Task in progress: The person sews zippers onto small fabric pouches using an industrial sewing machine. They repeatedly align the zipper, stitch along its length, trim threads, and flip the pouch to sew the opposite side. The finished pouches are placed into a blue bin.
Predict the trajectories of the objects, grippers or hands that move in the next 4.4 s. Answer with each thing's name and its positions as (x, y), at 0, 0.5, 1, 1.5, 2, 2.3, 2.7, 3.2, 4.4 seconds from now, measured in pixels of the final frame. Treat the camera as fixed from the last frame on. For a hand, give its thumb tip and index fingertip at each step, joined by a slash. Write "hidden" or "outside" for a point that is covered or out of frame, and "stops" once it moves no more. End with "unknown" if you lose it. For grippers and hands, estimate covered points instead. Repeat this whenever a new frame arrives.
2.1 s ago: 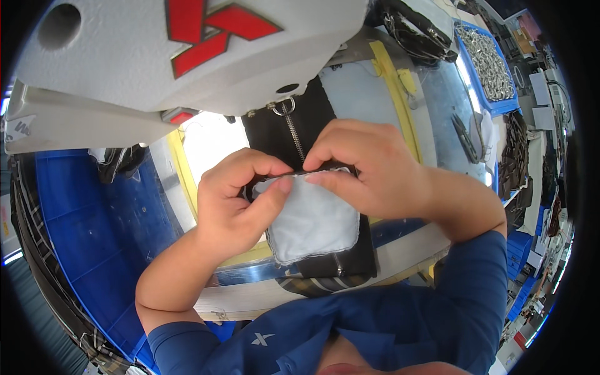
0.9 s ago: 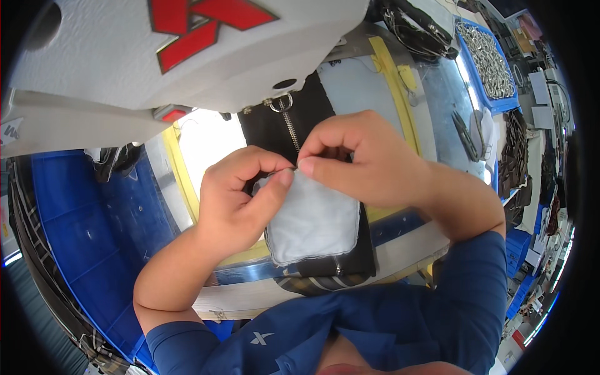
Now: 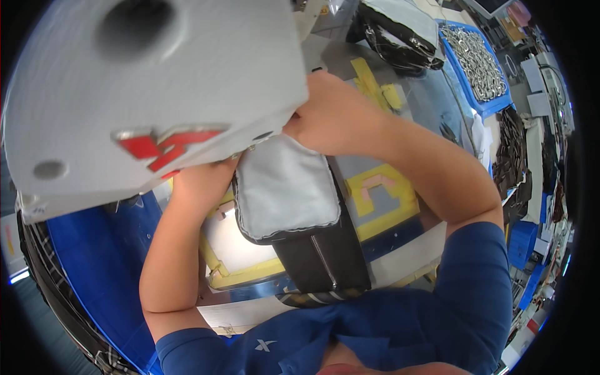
long black zippered fabric panel: (317, 246) (311, 240) (309, 239) (312, 236) (318, 233) (323, 229) (325, 229) (316, 232) (315, 232)
small black pocket pouch with gray lining: (286, 187) (276, 186) (283, 184) (283, 179) (290, 174) (298, 174) (305, 172) (297, 176) (296, 175)
left hand: (243, 145)/(234, 131) (235, 139)/(222, 125) (242, 141)/(231, 125) (238, 143)/(230, 128) (242, 144)/(236, 127) (248, 147)/(239, 132) (255, 143)/(249, 126) (258, 187)/(231, 178) (273, 216)/(278, 172)
right hand: (284, 119)/(292, 117) (288, 118)/(285, 114) (295, 117)/(294, 112) (296, 111)/(298, 109) (292, 105)/(294, 103) (288, 108)/(294, 102) (290, 106)/(272, 94) (292, 110)/(275, 98) (303, 117)/(286, 101)

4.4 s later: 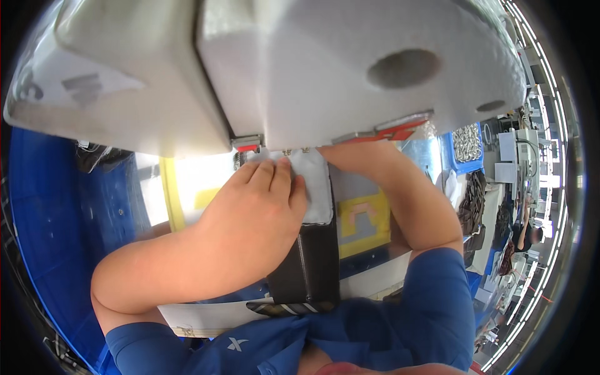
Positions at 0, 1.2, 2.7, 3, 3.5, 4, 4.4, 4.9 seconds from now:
long black zippered fabric panel: (307, 242) (301, 245) (316, 231) (342, 260) (285, 339) (469, 349) outside (321, 269)
small black pocket pouch with gray lining: (300, 186) (292, 184) (309, 176) (315, 189) (161, 339) outside outside (315, 356)
left hand: (274, 220)/(290, 178) (265, 225)/(280, 182) (300, 234)/(296, 216) (283, 201)/(250, 197) (302, 332)/(305, 279) unknown
right hand: (315, 135)/(303, 114) (306, 133)/(297, 116) (327, 129)/(332, 126) (353, 205)/(359, 180) (337, 332)/(339, 321) (362, 358)/(343, 338) (330, 356)/(307, 340) (323, 291)/(311, 261)

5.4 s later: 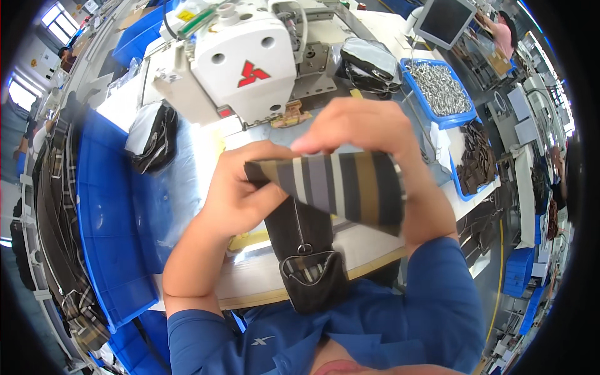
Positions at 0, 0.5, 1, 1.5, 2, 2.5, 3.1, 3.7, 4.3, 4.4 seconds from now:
long black zippered fabric panel: (302, 208) (301, 183) (308, 182) (323, 190) (311, 179) (308, 175) (303, 180) (291, 180) (285, 208) (285, 207)
small black pocket pouch with gray lining: (314, 280) (324, 274) (322, 277) (329, 274) (330, 273) (330, 274) (330, 272) (320, 270) (327, 274) (327, 275)
left hand: (288, 184)/(298, 169) (288, 170)/(290, 152) (309, 194)/(309, 158) (299, 217)/(305, 186) (301, 208)/(308, 189) (292, 213)/(308, 208) (285, 224)/(305, 224) (274, 212)/(282, 215) (297, 240)/(297, 253) (298, 242)/(299, 253)
right hand: (323, 162)/(300, 149) (312, 165)/(295, 138) (324, 148)/(314, 128) (327, 219)/(311, 171) (311, 207)/(299, 167) (301, 201)/(287, 159) (301, 204)/(288, 170) (325, 200)/(303, 116) (325, 211)/(316, 208) (323, 209)/(312, 204)

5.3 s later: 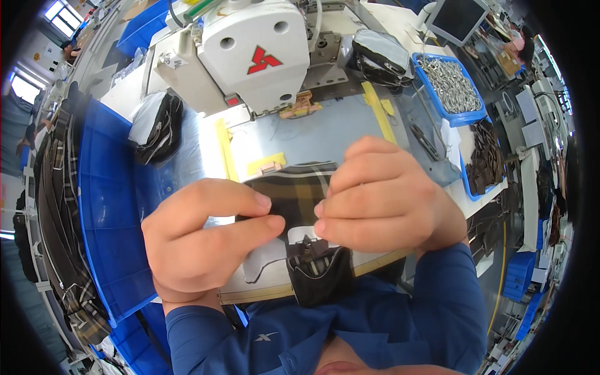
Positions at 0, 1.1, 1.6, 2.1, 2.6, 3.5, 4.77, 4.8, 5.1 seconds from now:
long black zippered fabric panel: (298, 206) (303, 208) (298, 193) (293, 176) (318, 194) (322, 181) stops
small black pocket pouch with gray lining: (321, 277) (320, 278) (320, 276) (323, 278) (335, 280) (335, 261) (331, 238) stops
left hand: (276, 240)/(267, 224) (300, 243)/(300, 175) (300, 215)/(305, 198) (304, 220)/(313, 204) (305, 142)/(301, 138) (315, 183)/(301, 130) (317, 189)/(305, 133) stops
right hand: (334, 237)/(332, 225) (320, 193)/(326, 179) (329, 221)/(321, 204) (337, 238)/(336, 231) (320, 146)/(311, 139) (317, 133)/(329, 131) (315, 173)/(312, 135) stops

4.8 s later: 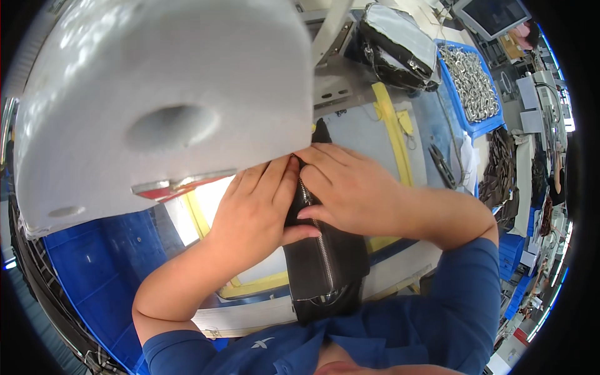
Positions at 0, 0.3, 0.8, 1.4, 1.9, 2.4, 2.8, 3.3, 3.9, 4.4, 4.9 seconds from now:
long black zippered fabric panel: (319, 234) (318, 235) (311, 224) (302, 215) (307, 220) (319, 222) (319, 220) (319, 221) (320, 222) (318, 222) (302, 226)
small black pocket pouch with gray lining: (327, 304) (327, 302) (342, 304) (327, 301) (329, 301) (325, 307) (319, 306) (320, 307) (321, 308) (323, 309) (311, 309)
small dark brown fabric tab: hidden hidden hidden (483, 202) (491, 197) (427, 178) (303, 151) (291, 153) (287, 152) (291, 154) hidden
left hand: (309, 232)/(293, 164) (310, 233)/(293, 164) (296, 229)/(276, 159) (287, 220)/(276, 154) (290, 219)/(281, 155) (307, 229)/(312, 191) (311, 230)/(312, 192) (312, 230)/(312, 192) (307, 222)/(295, 172) (303, 222)/(289, 169) (294, 222)/(272, 168)
right hand: (308, 217)/(303, 166) (307, 216)/(303, 167) (333, 211)/(336, 164) (479, 207)/(486, 198) (495, 198)/(496, 190) (348, 145)/(335, 135) (325, 170)/(315, 155) (313, 170)/(303, 155) (314, 169)/(302, 156) (316, 175)/(310, 159) (301, 173)/(290, 160)

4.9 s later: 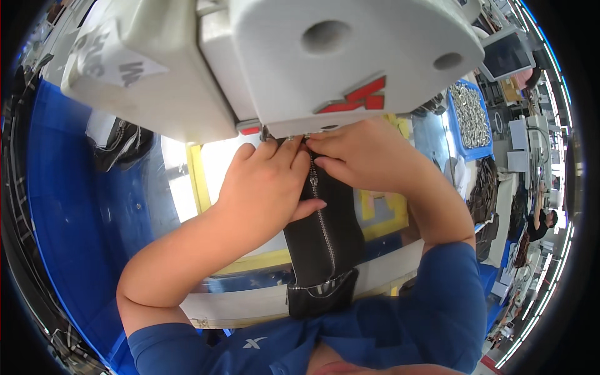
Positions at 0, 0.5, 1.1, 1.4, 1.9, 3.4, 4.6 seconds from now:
long black zippered fabric panel: (320, 211) (315, 212) (316, 209) (313, 210) (321, 207) (336, 207) (335, 204)
left hand: (310, 207)/(299, 152) (305, 210)/(287, 157) (307, 208)/(292, 152) (302, 206)/(293, 151) (303, 205)/(303, 152) (318, 216)/(321, 156) (316, 189)/(316, 149)
right hand: (327, 160)/(317, 148) (320, 159)/(312, 148) (317, 167)/(308, 149) (311, 167)/(313, 159) (427, 121)/(420, 110) (335, 149)/(335, 141) (340, 153)/(330, 137)

